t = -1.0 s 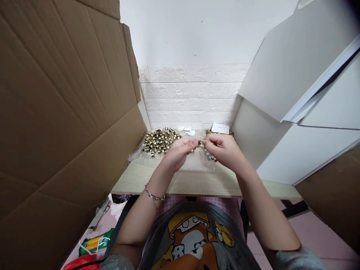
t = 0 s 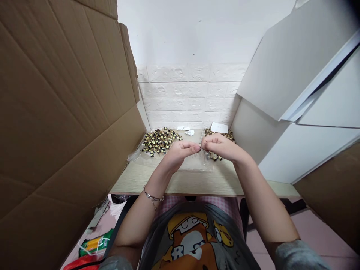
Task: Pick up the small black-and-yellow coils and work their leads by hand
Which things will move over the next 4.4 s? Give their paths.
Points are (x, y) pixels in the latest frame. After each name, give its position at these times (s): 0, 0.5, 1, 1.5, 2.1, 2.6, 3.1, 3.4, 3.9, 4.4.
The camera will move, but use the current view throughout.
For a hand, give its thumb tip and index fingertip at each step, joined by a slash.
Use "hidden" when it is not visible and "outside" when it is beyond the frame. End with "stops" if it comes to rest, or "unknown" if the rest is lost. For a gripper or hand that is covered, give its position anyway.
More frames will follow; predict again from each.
small black-and-yellow coil: (200, 146) (198, 138) (194, 132) (196, 136) (197, 139) (198, 133) (198, 130) (207, 118) hidden hidden
left hand: (201, 147)/(202, 148) (197, 132)/(197, 138) (190, 128)/(196, 133) (195, 132)/(197, 134) (198, 134)/(202, 135) (194, 128)/(201, 133) (195, 128)/(202, 133) (204, 116)/(211, 124) (191, 142)/(192, 143) (188, 148)/(189, 150)
right hand: (205, 147)/(209, 152) (206, 136)/(208, 143) (202, 132)/(201, 132) (199, 134)/(197, 132) (200, 136)/(200, 136) (205, 132)/(204, 126) (200, 135)/(197, 135) (207, 123)/(205, 124) (221, 130)/(220, 132) (205, 126)/(210, 117)

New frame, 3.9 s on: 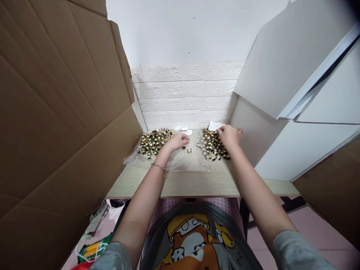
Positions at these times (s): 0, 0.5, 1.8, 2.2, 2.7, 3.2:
small black-and-yellow coil: (189, 150) (189, 150) (192, 128) (193, 129) (194, 126) (192, 133)
left hand: (188, 142)/(189, 143) (185, 148)/(187, 150) (189, 133)/(190, 132) (188, 130)/(189, 131) (183, 127)/(184, 129) (199, 143)/(190, 125)
right hand: (218, 129)/(217, 131) (202, 126)/(207, 117) (197, 132)/(197, 125) (200, 130)/(198, 129) (204, 127)/(201, 129) (200, 129)/(197, 131)

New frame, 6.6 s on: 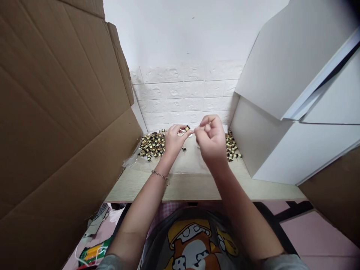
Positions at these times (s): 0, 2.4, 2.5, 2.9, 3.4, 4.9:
small black-and-yellow coil: (187, 128) (194, 137) (195, 130) (199, 123) (201, 123) (189, 130)
left hand: (190, 131)/(188, 129) (197, 127)/(196, 130) (197, 119)/(195, 123) (199, 111)/(197, 116) (195, 114)/(193, 119) (193, 134)/(192, 126)

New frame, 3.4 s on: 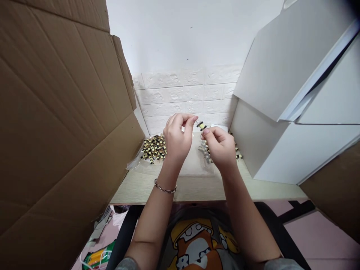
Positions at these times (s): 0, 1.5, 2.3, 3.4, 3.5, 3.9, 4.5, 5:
small black-and-yellow coil: (201, 126) (190, 132) (190, 132) (193, 133) (193, 133) (195, 133) stops
left hand: (195, 118)/(194, 122) (195, 136)/(194, 129) (195, 135)/(192, 128) (198, 136)/(196, 129) (198, 136)/(195, 129) (199, 136)/(197, 128) (199, 137)/(197, 128) (199, 138)/(198, 131)
right hand: (206, 130)/(202, 139) (204, 133)/(202, 135) (207, 135)/(208, 128) (207, 133)/(205, 134) (206, 133)/(205, 133) (211, 137)/(213, 133) (211, 137)/(207, 134) (212, 136)/(208, 133)

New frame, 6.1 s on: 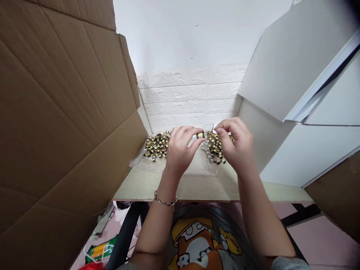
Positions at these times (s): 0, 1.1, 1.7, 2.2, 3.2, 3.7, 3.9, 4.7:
small black-and-yellow coil: (200, 135) (195, 133) (195, 133) (193, 132) (196, 135) (198, 136) stops
left hand: (205, 138)/(203, 132) (200, 137)/(197, 130) (200, 136)/(197, 130) (198, 135)/(195, 129) (199, 137)/(198, 131) (203, 140)/(201, 134) stops
right hand: (220, 129)/(216, 133) (212, 131)/(209, 134) (211, 128)/(209, 131) (215, 130)/(211, 132) (204, 135)/(201, 134) (208, 134)/(205, 138) (208, 134)/(205, 139) (209, 133)/(209, 140)

